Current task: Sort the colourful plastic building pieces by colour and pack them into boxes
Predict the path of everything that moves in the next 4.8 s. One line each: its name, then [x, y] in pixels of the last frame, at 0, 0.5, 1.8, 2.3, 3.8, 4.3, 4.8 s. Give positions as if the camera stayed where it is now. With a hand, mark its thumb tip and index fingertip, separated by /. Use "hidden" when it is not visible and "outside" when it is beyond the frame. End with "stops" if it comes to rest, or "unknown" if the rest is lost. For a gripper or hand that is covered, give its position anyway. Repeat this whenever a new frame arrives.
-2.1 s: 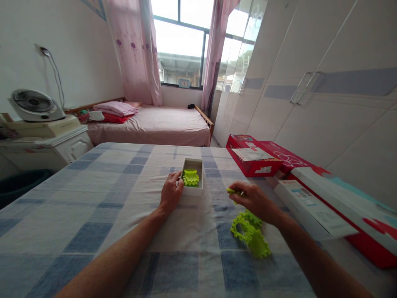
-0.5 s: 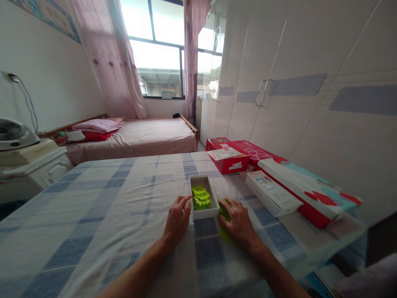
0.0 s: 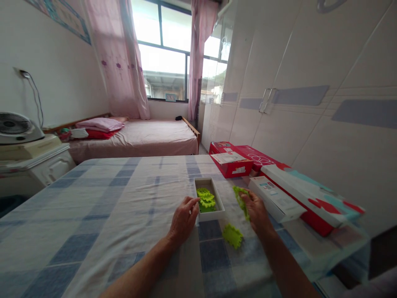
small white box base: [208, 200] [208, 200] [206, 200] [212, 203] [211, 204] [237, 197] [251, 206]
white box lid with red logo: [230, 157] [230, 157] [230, 157] [230, 157] [212, 198] [236, 192] [251, 201]
bunch of green building pieces: [242, 201] [206, 194] [210, 195] [210, 195] hidden hidden hidden
left hand: [197, 204]/[203, 199] [197, 203]/[203, 199] [197, 203]/[202, 198] [198, 203]/[202, 198] [202, 204]/[205, 195] [238, 199]/[238, 191] [251, 210]/[239, 200]
right hand: [237, 192]/[236, 189] [211, 183]/[211, 179] [212, 219]/[210, 210] [222, 171]/[222, 172] unknown

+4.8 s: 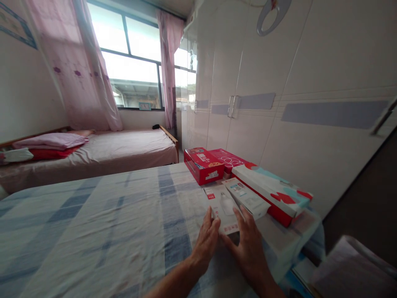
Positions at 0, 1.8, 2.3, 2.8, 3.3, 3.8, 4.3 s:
left hand: [218, 219]/[210, 208] outside/[7, 253] unknown

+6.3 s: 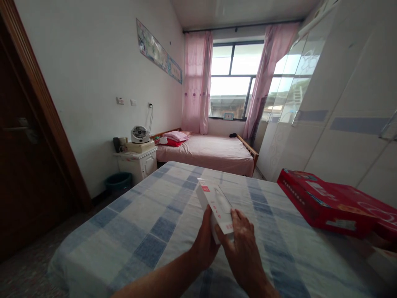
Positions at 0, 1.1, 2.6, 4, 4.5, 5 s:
small white box base: [210, 214] hidden [186, 204] [175, 173] [176, 171] [182, 168]
white box lid with red logo: [218, 205] [199, 196] [188, 196] [174, 170] [175, 168] [178, 165]
right hand: [218, 224]/[232, 210] [200, 204]/[192, 214] [178, 230]/[178, 201] unknown

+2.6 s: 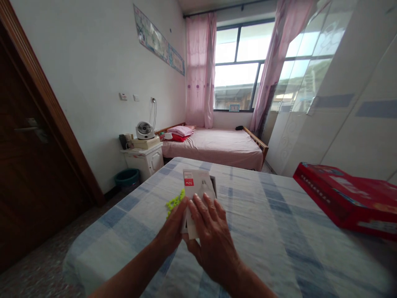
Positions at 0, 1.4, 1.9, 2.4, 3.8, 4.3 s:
small white box base: [198, 207] [182, 170] [183, 168] [188, 165] stops
white box lid with red logo: [200, 197] [182, 166] [182, 164] [185, 161] stops
long white box base: outside outside outside outside hidden [232, 214]
white box lid with teal print: outside outside outside outside hidden [247, 208]
left hand: [188, 198]/[197, 195] [191, 176]/[181, 166] [187, 175]/[183, 164] [208, 185]/[206, 175] [235, 253]/[245, 241] [230, 214]/[243, 211]

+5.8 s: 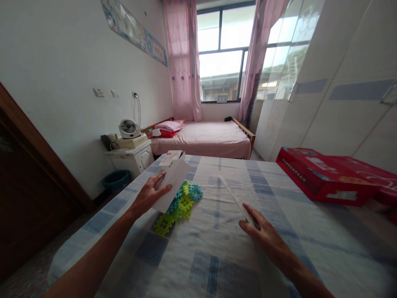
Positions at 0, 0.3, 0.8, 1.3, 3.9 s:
long white box base: [170, 185] [166, 179] [177, 187] [189, 209] [194, 164]
white box lid with teal print: [239, 204] [238, 203] [215, 185] [197, 197] [194, 158]
left hand: [170, 185]/[165, 172] [165, 185]/[158, 166] [164, 183]/[176, 180] [187, 193]/[192, 185] unknown
right hand: [242, 219]/[244, 204] [242, 220]/[243, 204] [215, 206]/[224, 186] [206, 207]/[214, 188] outside

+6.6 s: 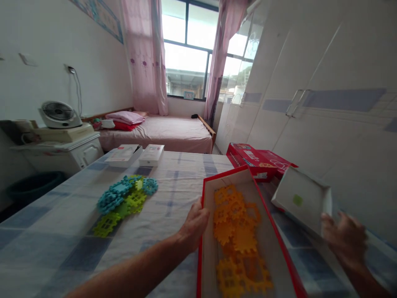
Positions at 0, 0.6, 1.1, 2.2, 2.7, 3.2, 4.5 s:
red shoebox base: hidden [191, 202] [160, 200] hidden [119, 189] [145, 158] [183, 158]
white, teal and red shoebox lid: [303, 201] [283, 192] stops
bunch of yellow building pieces: hidden [184, 209] hidden [143, 244] stops
right hand: [320, 210]/[323, 207] [203, 187]/[191, 191] [161, 178]/[169, 164] unknown

